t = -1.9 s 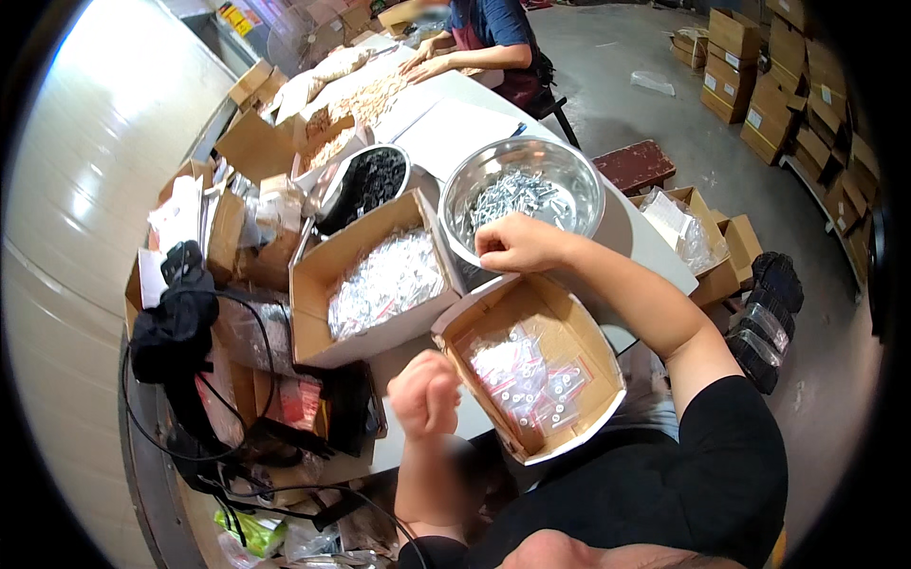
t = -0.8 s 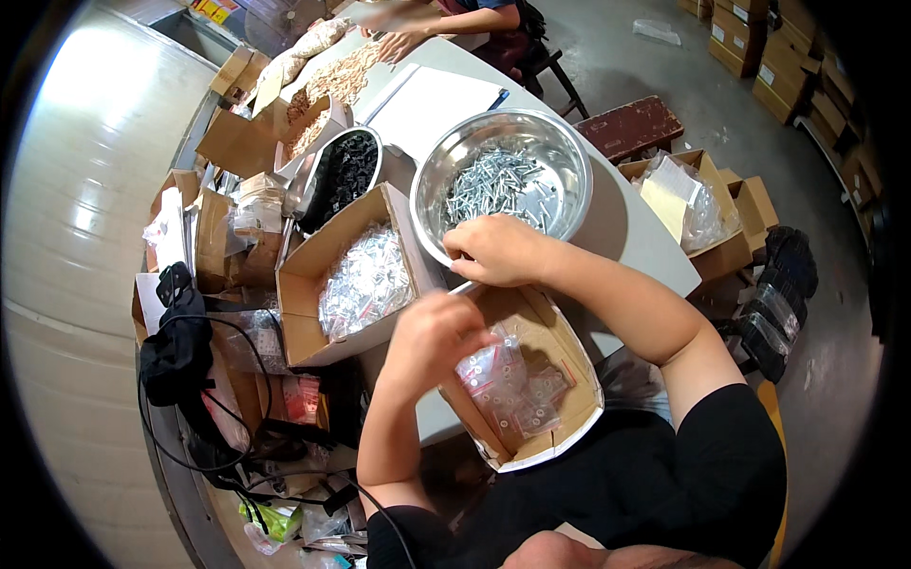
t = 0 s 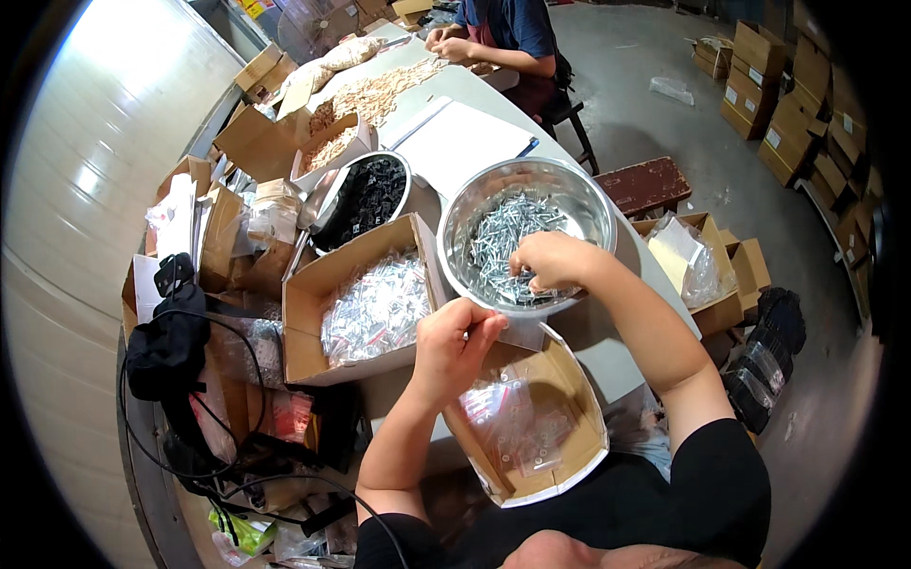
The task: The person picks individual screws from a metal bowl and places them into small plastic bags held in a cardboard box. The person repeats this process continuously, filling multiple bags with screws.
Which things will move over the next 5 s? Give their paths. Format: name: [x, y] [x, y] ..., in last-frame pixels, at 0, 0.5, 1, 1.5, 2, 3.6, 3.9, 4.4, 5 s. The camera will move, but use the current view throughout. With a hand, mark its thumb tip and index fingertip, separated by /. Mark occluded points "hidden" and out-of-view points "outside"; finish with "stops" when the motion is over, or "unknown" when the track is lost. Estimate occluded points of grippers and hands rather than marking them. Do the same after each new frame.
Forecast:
small clear zip bag: [518, 333] [522, 342] [495, 332] [494, 324] [493, 316] [467, 332] [485, 339] [511, 337] [502, 340]
few silver screws: hidden hidden [520, 278] [517, 324] [523, 319] [530, 286] [532, 288] [507, 319] [504, 330]
left hand: [500, 323]/[489, 328] [521, 331]/[514, 330] [481, 313]/[483, 299] [484, 313]/[473, 316] [475, 311]/[480, 310] [488, 328]/[475, 325] [513, 342]/[492, 331] [536, 342]/[526, 330] [519, 340]/[533, 333]
right hand: [537, 288]/[516, 275] [534, 286]/[528, 282] [523, 285]/[510, 278] [506, 314]/[508, 317] [510, 309]/[510, 311] [534, 289]/[523, 278] [536, 292]/[531, 282] [517, 317]/[508, 313] [518, 340]/[505, 328]

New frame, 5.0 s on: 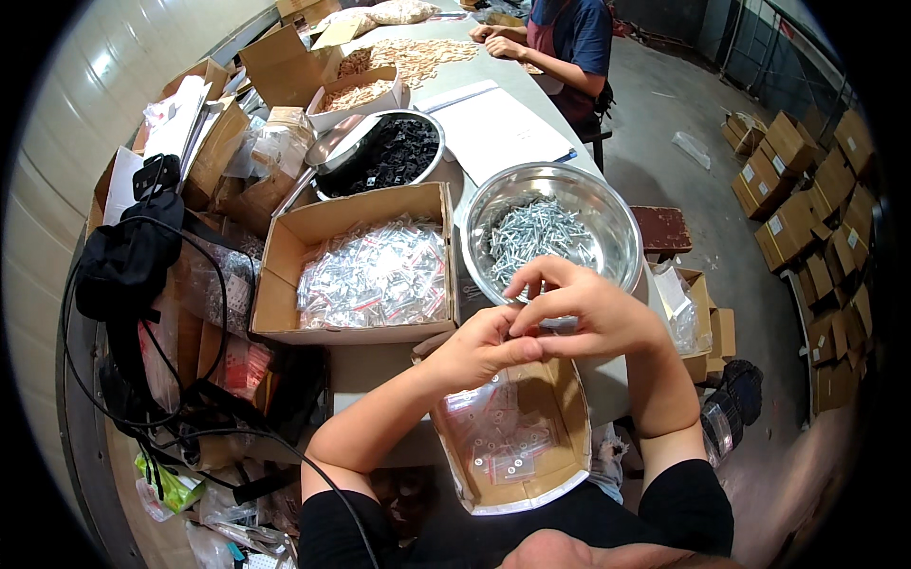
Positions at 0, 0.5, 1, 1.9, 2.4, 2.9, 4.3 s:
small clear zip bag: hidden hidden hidden hidden [529, 376] [512, 344] [509, 346]
few silver screws: hidden hidden hidden hidden [566, 280] [547, 293] [512, 337]
left hand: [537, 345]/[546, 341] [510, 306]/[507, 311] [504, 305]/[497, 309] [484, 387]/[484, 377] [517, 369]/[524, 359] [515, 334]/[507, 329] [540, 359]/[530, 345]
right hand: [538, 346]/[528, 330] [527, 318]/[527, 311] [526, 320]/[531, 317] [557, 307]/[549, 291] [578, 278]/[569, 269] [557, 299]/[538, 283] [529, 339]/[519, 327]

